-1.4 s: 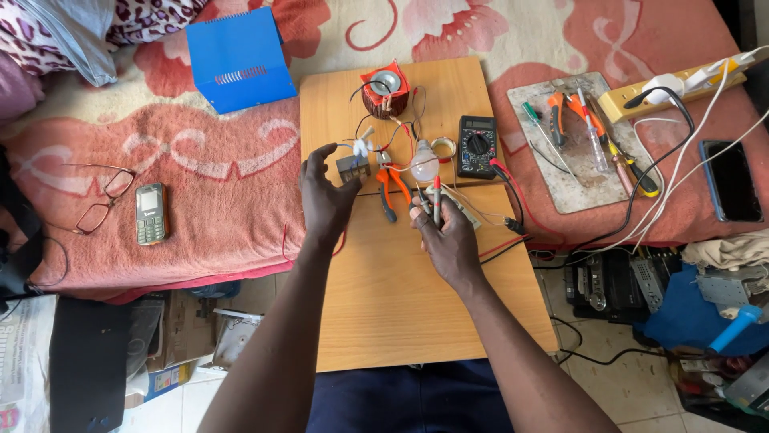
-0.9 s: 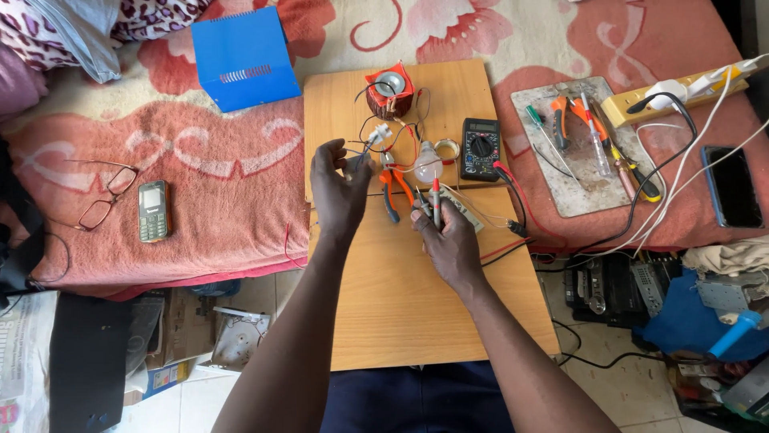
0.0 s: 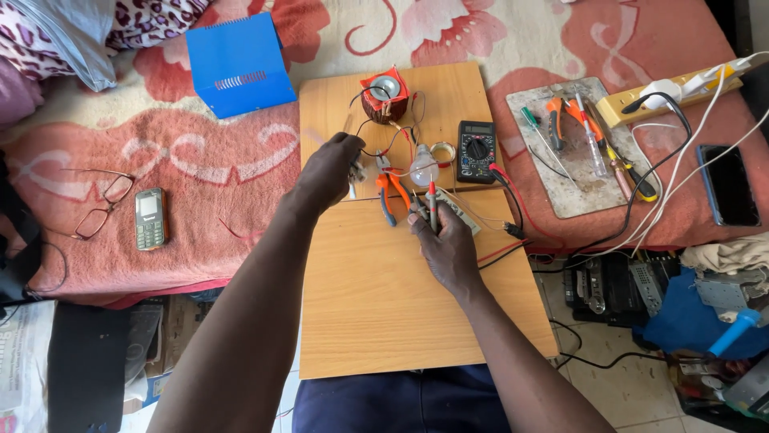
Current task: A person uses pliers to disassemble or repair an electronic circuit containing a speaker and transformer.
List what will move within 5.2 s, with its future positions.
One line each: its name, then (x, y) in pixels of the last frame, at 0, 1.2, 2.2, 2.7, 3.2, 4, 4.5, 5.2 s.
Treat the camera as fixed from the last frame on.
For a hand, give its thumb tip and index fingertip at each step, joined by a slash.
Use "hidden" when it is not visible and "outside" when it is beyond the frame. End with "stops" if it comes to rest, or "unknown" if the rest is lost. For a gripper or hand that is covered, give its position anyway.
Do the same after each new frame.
small transformer with wires: (352, 156) (363, 173) stops
red multimeter probe: (433, 204) (408, 201) (394, 209) (403, 205) (395, 211) (414, 196) (413, 196) (396, 207)
black multimeter probe: (419, 209) (402, 205) (388, 214) (389, 216) (387, 209) (394, 217) stops
left hand: (344, 172)/(362, 148) (378, 195)/(369, 199) (366, 200)/(370, 194) (366, 193)/(364, 193) (366, 193)/(360, 194) (375, 197)/(364, 196) (378, 198)/(369, 187) (370, 191)/(372, 192)
right hand: (411, 216)/(412, 211) (400, 211)/(413, 200) (391, 213)/(396, 202) (401, 208)/(407, 199) (391, 214)/(396, 206) (408, 202)/(415, 190) (413, 205)/(420, 187) (390, 219)/(403, 208)

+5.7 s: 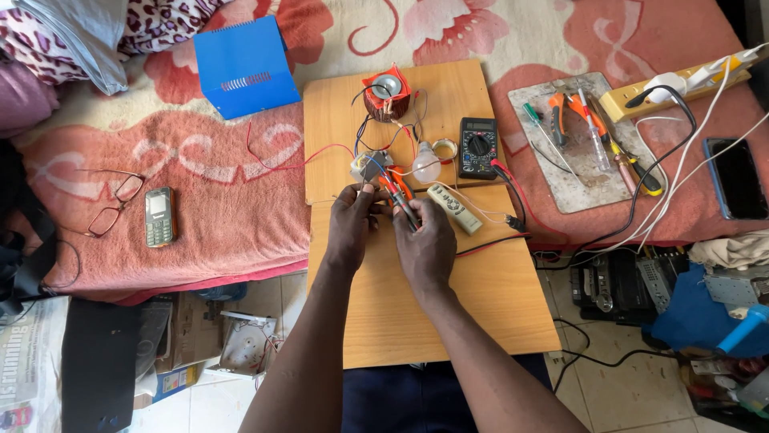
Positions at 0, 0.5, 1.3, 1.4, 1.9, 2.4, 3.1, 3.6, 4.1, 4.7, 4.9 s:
red multimeter probe: (402, 202) (400, 199) (400, 200) (406, 196) (406, 194) (404, 194) (414, 188) (407, 189) (404, 187) (396, 183) (394, 184)
right hand: (398, 209)/(409, 207) (394, 208)/(404, 207) (395, 205)/(405, 205) (403, 202)/(411, 199) (405, 202)/(410, 196) (403, 203)/(405, 196) (414, 199)/(419, 189) (413, 205)/(417, 184) (409, 199)/(410, 185) (402, 198)/(400, 183) (401, 197)/(397, 185)

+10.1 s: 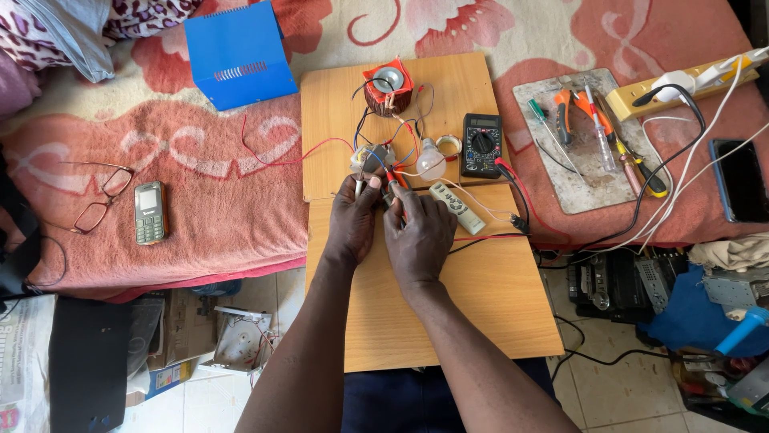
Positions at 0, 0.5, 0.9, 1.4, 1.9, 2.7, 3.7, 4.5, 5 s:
red multimeter probe: (394, 185) (394, 185) (395, 185) (394, 185) (394, 185) (394, 185) (423, 192) (434, 192) (436, 196)
black multimeter probe: (388, 198) (387, 198) (388, 198) (388, 199) (388, 199) (387, 199) (417, 200) (425, 201) (427, 206)
left hand: (380, 179)/(377, 179) (381, 177)/(377, 179) (382, 178)/(378, 178) (380, 179)/(377, 179) (382, 178)/(376, 178) (382, 178)/(376, 180) (382, 188)/(366, 178) (366, 186)/(341, 172) (373, 175)/(350, 156)
right hand: (399, 201)/(396, 186) (399, 202)/(394, 186) (399, 202)/(395, 186) (399, 201)/(395, 186) (400, 201)/(396, 186) (399, 200)/(397, 185) (420, 207)/(429, 194) (428, 223)/(438, 214) (436, 227)/(441, 213)

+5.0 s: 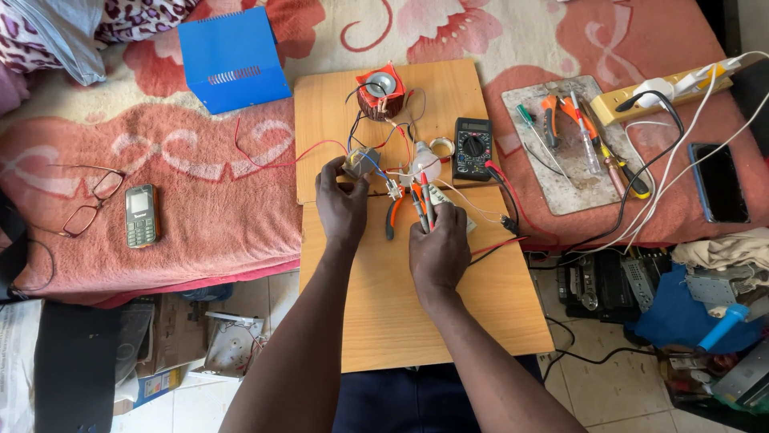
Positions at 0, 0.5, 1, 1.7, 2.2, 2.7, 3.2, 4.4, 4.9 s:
red multimeter probe: (428, 198) (433, 199) (428, 204) (426, 210) (418, 208) (412, 211) (408, 214) hidden hidden
orange-handled pliers: (404, 192) (404, 192) (404, 192) (404, 192) (404, 192) (404, 192) (404, 192) (393, 197) (389, 209)
white plastic connector: (394, 189) (393, 213) (395, 214) (409, 202) (377, 191) (365, 183) (344, 190) hidden (336, 209)
left hand: (366, 178)/(344, 159) (353, 198)/(341, 167) (374, 214)/(374, 195) (383, 208)/(381, 205) (370, 198)/(372, 200) (369, 200)/(372, 205) (380, 206)/(381, 195) (379, 197)/(383, 190) (370, 195)/(376, 190)
right hand: (428, 229)/(434, 216) (431, 229)/(435, 213) (428, 225)/(436, 204) (419, 221)/(434, 203) (417, 209)/(425, 206) (409, 204)/(417, 207) (415, 218)/(418, 202) (417, 197)/(421, 193) (413, 208)/(422, 207)

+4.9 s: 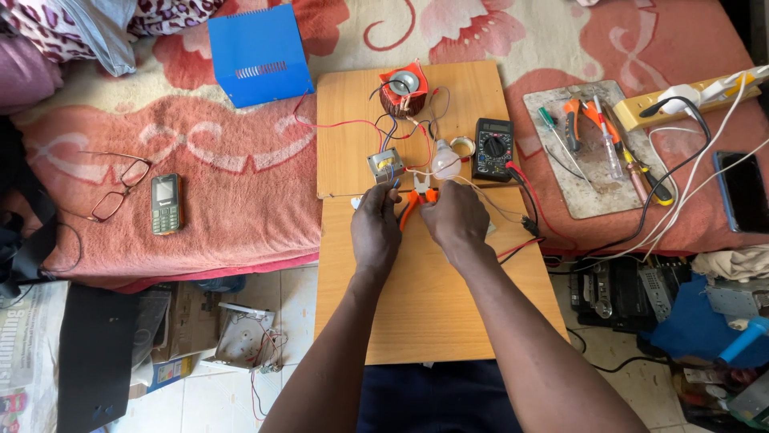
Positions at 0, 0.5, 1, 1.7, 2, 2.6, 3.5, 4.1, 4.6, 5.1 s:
orange-handled pliers: (421, 196) (422, 193) (431, 197) (442, 195) (430, 195) (410, 191) (414, 199) (422, 205) (416, 209) (414, 209)
right hand: (433, 204)/(441, 203) (424, 203)/(433, 200) (429, 192)/(439, 208) (442, 175)/(428, 182) (417, 186)/(411, 192) (390, 195)/(401, 202) (407, 213)/(414, 197) (414, 215)/(425, 200) (417, 221)/(425, 207) (417, 223)/(423, 207)

